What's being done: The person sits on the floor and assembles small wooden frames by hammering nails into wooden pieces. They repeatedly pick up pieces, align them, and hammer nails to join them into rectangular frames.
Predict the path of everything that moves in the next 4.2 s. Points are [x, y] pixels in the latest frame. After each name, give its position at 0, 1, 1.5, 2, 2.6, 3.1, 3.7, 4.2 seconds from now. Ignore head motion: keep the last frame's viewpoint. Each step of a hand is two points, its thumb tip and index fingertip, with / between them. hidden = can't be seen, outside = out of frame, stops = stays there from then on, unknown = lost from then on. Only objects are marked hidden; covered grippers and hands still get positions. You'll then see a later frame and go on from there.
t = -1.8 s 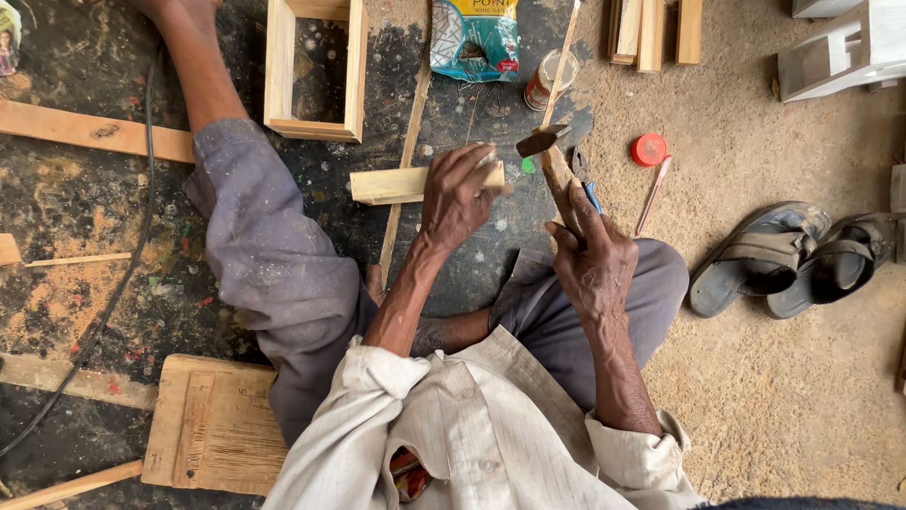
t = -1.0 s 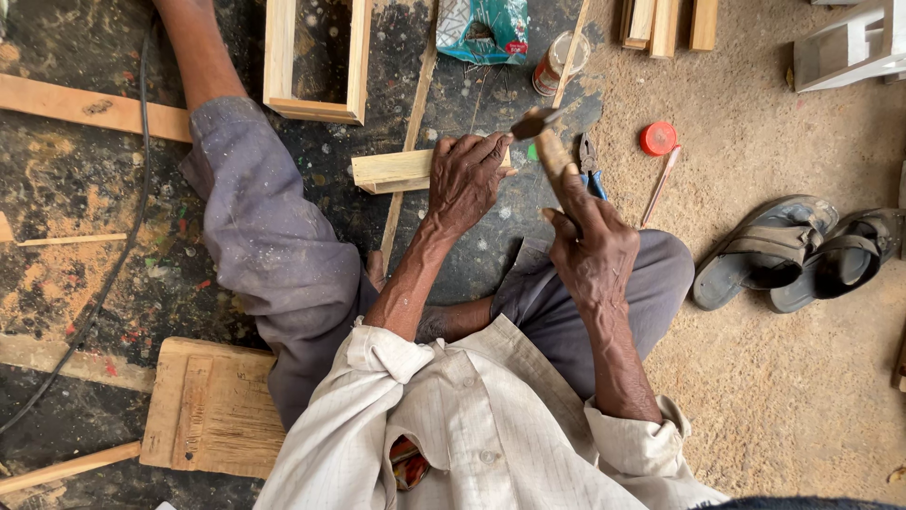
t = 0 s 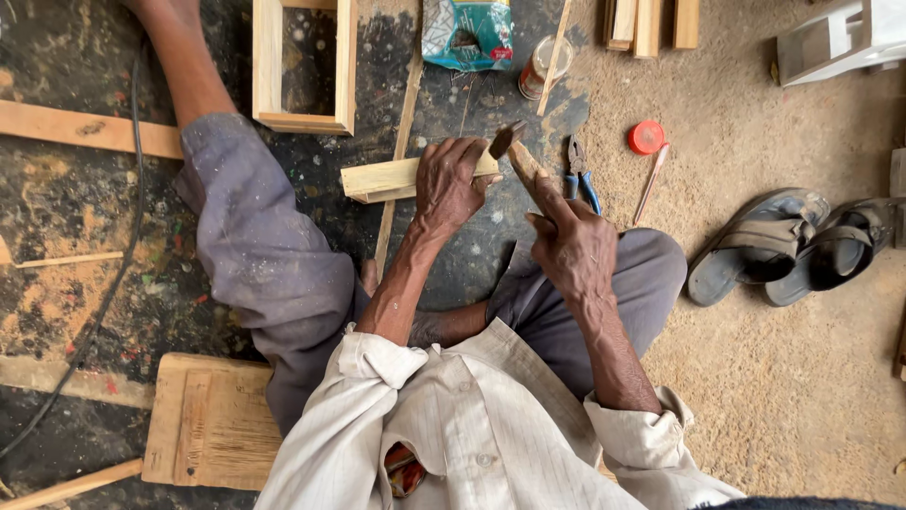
hammer with wooden handle: [527, 167] [542, 168] [536, 165] [533, 169] [545, 171] [538, 169] [527, 172] [548, 183]
left hand: [491, 178]/[484, 144] [496, 179]/[475, 116] stops
right hand: [538, 221]/[544, 183] [547, 209]/[556, 177] [548, 210]/[554, 175] [538, 217]/[543, 187] [550, 207]/[558, 185] [544, 213]/[554, 183] [540, 222]/[537, 192] [542, 228]/[558, 202]

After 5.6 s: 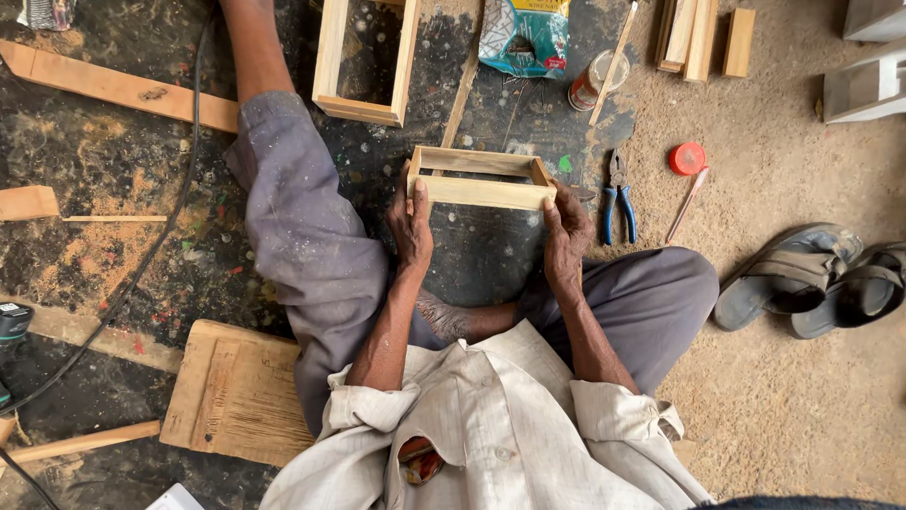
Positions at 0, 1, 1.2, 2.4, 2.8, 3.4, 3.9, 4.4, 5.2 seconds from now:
hammer with wooden handle: hidden hidden hidden hidden hidden [579, 225] [592, 190] [575, 192] [578, 227]
small rectangular wooden frame: [481, 178] [487, 177] [486, 176] [477, 189] [471, 184] [492, 188] [492, 192] stops
left hand: [417, 182]/[413, 162] [424, 178]/[413, 158] [425, 179]/[414, 157] [447, 224]/[396, 176] [439, 218]/[410, 173] [456, 224]/[429, 173] [520, 200]/[497, 150] [513, 204]/[497, 155] [504, 201]/[494, 155]
right hand: [549, 202]/[553, 184] [558, 196]/[560, 180] [558, 195]/[561, 178] [534, 211]/[544, 188] [526, 216]/[538, 197] [551, 248]/[583, 227] [584, 228]/[613, 188] [575, 222]/[591, 188] [565, 251]/[586, 227]

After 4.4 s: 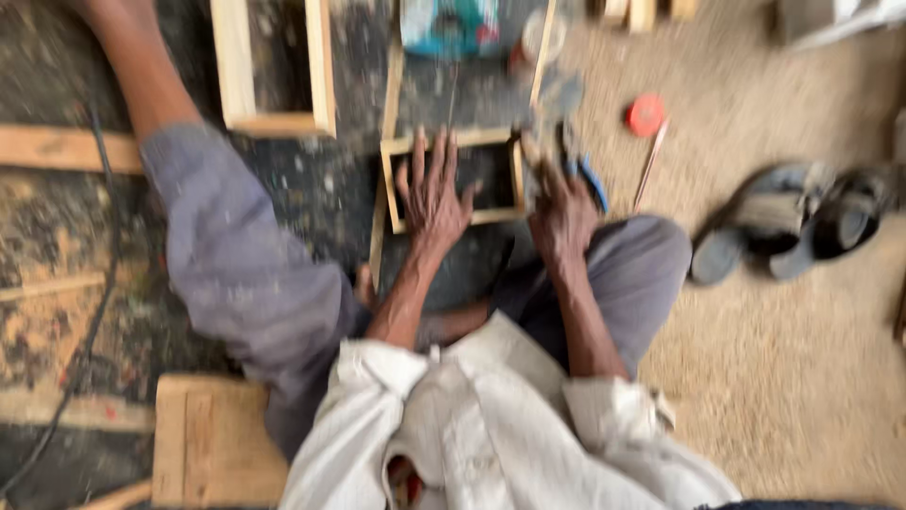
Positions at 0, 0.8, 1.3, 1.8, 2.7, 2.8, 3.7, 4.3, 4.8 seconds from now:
hammer with wooden handle: [538, 162] [548, 198] [549, 209] [530, 197] [537, 146] [581, 154] [521, 169] [531, 168] [614, 186]
small rectangular wooden frame: [453, 180] [449, 180] [449, 178] [466, 180] [476, 183] [476, 183] [487, 181] [483, 181] [456, 169]
left hand: [477, 185]/[450, 136] [467, 183]/[447, 136] [465, 180]/[447, 133] [489, 177]/[467, 133] [449, 168]/[416, 138] [435, 166]/[396, 149] [492, 180]/[463, 146] [484, 179]/[457, 145] [395, 143]/[392, 130]
right hand: [544, 194]/[554, 155] [538, 226]/[557, 195] [536, 236]/[556, 208] [526, 230]/[547, 191] [531, 182]/[544, 145] [571, 197]/[598, 161] [547, 212]/[539, 180] [544, 209]/[546, 173] [609, 226]/[638, 188]

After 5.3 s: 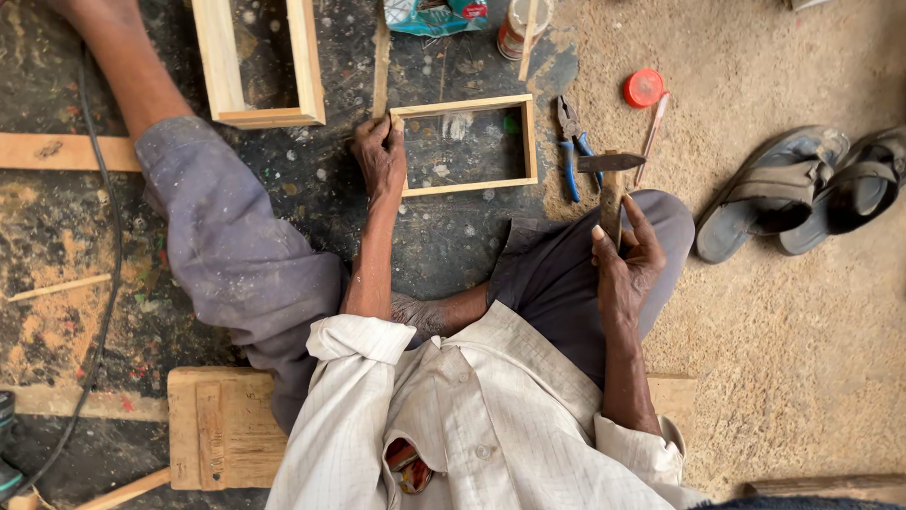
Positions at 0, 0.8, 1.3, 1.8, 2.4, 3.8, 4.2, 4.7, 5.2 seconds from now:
hammer with wooden handle: [612, 195] [569, 123] [562, 117] [570, 137] [556, 147] stops
small rectangular wooden frame: [463, 144] [458, 151] [461, 148] [461, 147] [456, 146] [439, 149] [444, 160] [451, 163] [454, 160]
left hand: [397, 115]/[393, 113] [464, 153]/[448, 111] [463, 144]/[455, 97] [424, 158]/[390, 121] [399, 162]/[389, 152] [405, 134]/[406, 90] [392, 156]/[392, 142] [400, 164]/[401, 134] [411, 164]/[408, 145]
right hand: [597, 231]/[628, 198] [561, 168]/[576, 135] [560, 158]/[570, 124] [556, 157]/[579, 129] [515, 167]/[521, 166] [510, 158]/[513, 149] [518, 164]/[522, 139] [488, 165]/[505, 154] [489, 154]/[499, 150]

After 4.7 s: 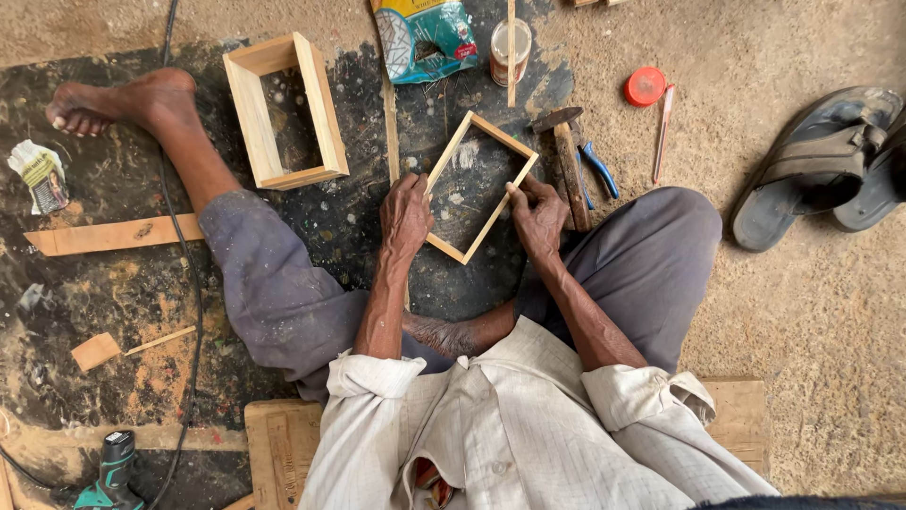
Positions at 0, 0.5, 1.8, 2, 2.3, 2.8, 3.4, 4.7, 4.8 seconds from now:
small rectangular wooden frame: [474, 187] [475, 184] [270, 107] [271, 106] [270, 108] [271, 108] [269, 109] [266, 96] [266, 96]
left hand: [427, 195]/[424, 167] [436, 194]/[431, 177] [249, 145]/[240, 153] [247, 148]/[240, 156] [249, 149]/[240, 154] [278, 96]/[201, 84] [312, 96]/[235, 70] [473, 299]/[459, 273] [481, 299]/[467, 271]
right hand: [510, 183]/[527, 169] [508, 172]/[519, 167] [485, 185]/[495, 166] [484, 187]/[493, 168] [484, 189]/[493, 169] [483, 192]/[494, 172] [479, 193]/[485, 174] [610, 72]/[615, 55] [608, 38]/[624, 15]

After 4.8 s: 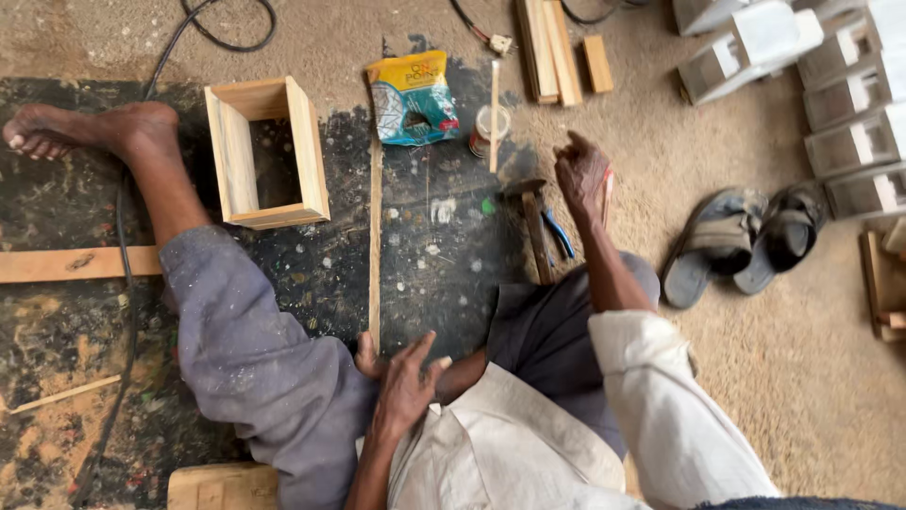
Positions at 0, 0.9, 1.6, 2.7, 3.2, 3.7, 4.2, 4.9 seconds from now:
bunch of long wooden slats: [539, 47] [540, 8] outside [625, 168] [473, 278] [455, 278] [435, 270] [430, 265]
left hand: [446, 358]/[431, 330] [446, 367]/[436, 340] [443, 368]/[432, 342] [524, 315]/[512, 270] [485, 295]/[483, 260] [458, 314]/[461, 270] [434, 297]/[422, 274] [435, 303]/[417, 282]
right hand: [557, 140]/[569, 124] [549, 114]/[547, 82] [548, 79]/[549, 72] [586, 275]/[601, 244] [493, 345]/[515, 307] [490, 359]/[496, 328] [582, 121]/[603, 99] [602, 90]/[609, 73]

